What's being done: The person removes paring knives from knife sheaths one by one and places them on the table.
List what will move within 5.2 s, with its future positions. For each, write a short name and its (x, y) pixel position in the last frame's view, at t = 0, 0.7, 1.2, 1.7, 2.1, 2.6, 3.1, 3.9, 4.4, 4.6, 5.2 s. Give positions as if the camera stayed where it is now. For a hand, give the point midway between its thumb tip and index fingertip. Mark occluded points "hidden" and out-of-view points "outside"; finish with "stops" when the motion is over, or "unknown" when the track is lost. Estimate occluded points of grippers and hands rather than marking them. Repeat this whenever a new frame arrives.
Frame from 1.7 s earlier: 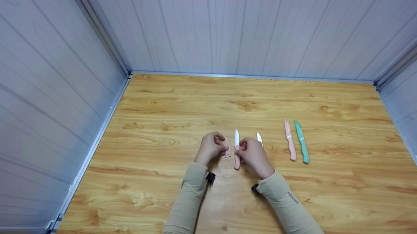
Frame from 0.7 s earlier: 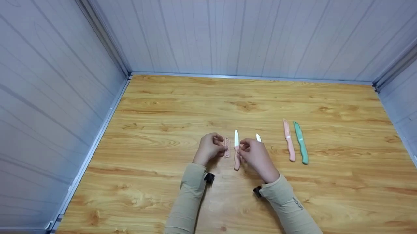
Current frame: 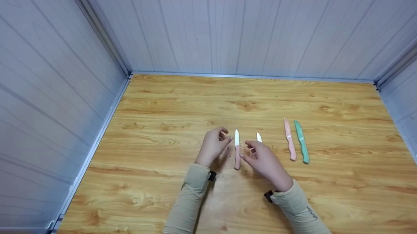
left hand: (228, 134) (253, 133) (269, 134) (279, 134) (282, 132) (285, 133) (278, 149) stops
right hand: (241, 148) (264, 151) (274, 154) (279, 153) (282, 153) (282, 153) (282, 153) (284, 147) (283, 144) (283, 144) (286, 142)

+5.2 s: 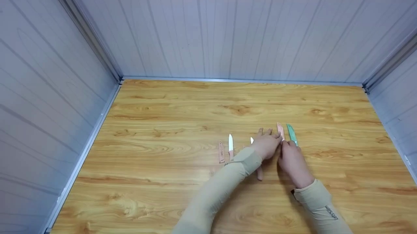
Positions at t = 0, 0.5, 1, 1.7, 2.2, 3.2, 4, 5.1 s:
pink-handled paring knife with white blade: (283, 140) (285, 140) (288, 140) (283, 140) (278, 143) (262, 150) (259, 152) (259, 148)
pink plastic knife sheath: (280, 130) (281, 130) (282, 127) (271, 129) (264, 131) (251, 143) (249, 152) (249, 150)
left hand: (273, 152) (274, 151) (283, 139) (275, 140) (270, 140) (253, 145) (249, 151) (250, 147)
right hand: (279, 146) (284, 142) (289, 142) (284, 143) (278, 144) (264, 152) (260, 151) (259, 147)

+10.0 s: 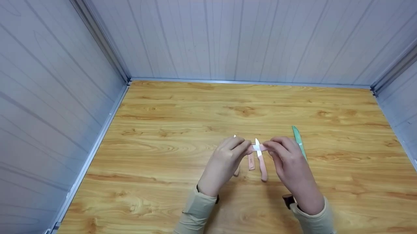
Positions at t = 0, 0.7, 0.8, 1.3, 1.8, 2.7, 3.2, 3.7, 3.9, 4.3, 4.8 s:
pink plastic knife sheath: (251, 148) (250, 147) (250, 147) (249, 145) (248, 143) (247, 144) (247, 144) (247, 144) (247, 144) (246, 143) (244, 143)
left hand: (249, 147) (250, 145) (249, 146) (248, 143) (246, 141) (245, 141) (245, 140) (245, 141) (245, 141) (244, 141) (241, 141)

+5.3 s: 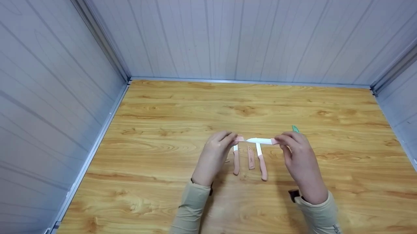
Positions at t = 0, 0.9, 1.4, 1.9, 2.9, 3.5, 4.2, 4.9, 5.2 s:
pink-handled paring knife with white blade: (273, 142) (273, 142) (266, 144) (262, 143) (249, 147) (236, 149) (220, 150) (214, 151) (212, 152)
pink plastic knife sheath: (238, 139) (230, 140) (228, 145) (225, 144) (221, 145) (210, 148) (204, 151) stops
left hand: (236, 137) (230, 138) (227, 144) (227, 144) (220, 141) (207, 142) (202, 145) stops
right hand: (275, 140) (272, 143) (263, 143) (257, 144) (246, 145) (235, 148) (218, 147) (212, 149) (211, 150)

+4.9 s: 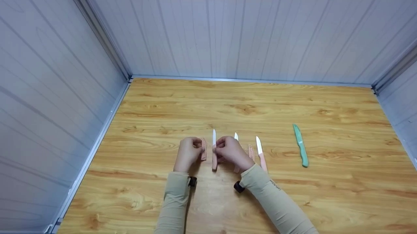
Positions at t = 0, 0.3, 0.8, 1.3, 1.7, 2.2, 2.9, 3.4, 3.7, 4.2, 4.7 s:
left hand: (201, 144) (201, 145) (200, 145) (200, 144) (199, 144) (199, 145) (198, 145) (197, 145) (196, 144) (203, 140) (221, 140)
right hand: (212, 147) (211, 148) (212, 148) (212, 149) (213, 148) (213, 148) (212, 148) (213, 145) (218, 144) (227, 144) (236, 149)

